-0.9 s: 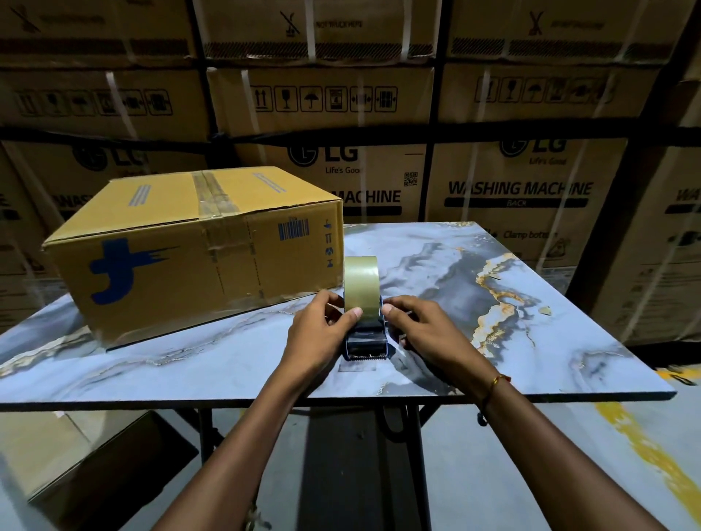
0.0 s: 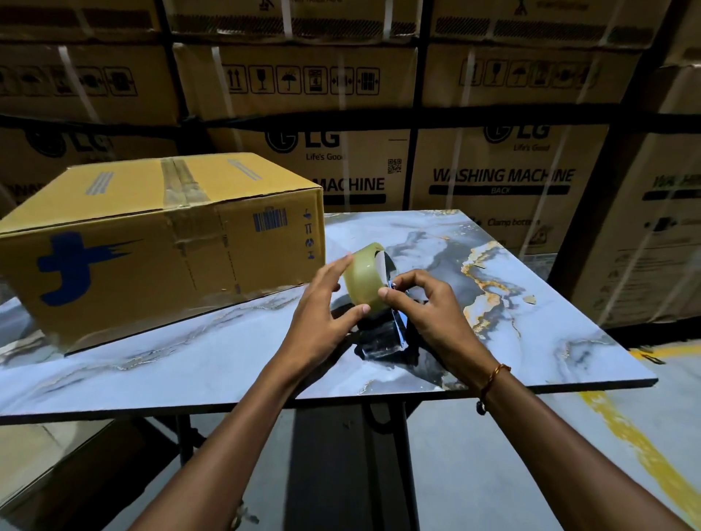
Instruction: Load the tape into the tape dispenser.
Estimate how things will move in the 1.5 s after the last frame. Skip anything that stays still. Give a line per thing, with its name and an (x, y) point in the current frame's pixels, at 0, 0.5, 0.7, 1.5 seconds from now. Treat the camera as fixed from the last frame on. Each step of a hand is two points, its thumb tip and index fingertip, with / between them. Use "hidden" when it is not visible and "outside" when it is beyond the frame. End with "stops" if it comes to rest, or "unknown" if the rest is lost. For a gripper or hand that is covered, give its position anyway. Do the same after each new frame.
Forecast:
roll of clear yellowish tape: (367, 276) (391, 255) (407, 252) (433, 248)
blue and black tape dispenser: (384, 331) (410, 291) (429, 282) (453, 271)
left hand: (369, 305)/(353, 250) (394, 276)/(378, 251) (405, 271)/(392, 246) (418, 270)/(420, 245)
right hand: (380, 289)/(390, 293) (399, 261)/(405, 258) (413, 263)/(419, 257) (437, 256)/(445, 252)

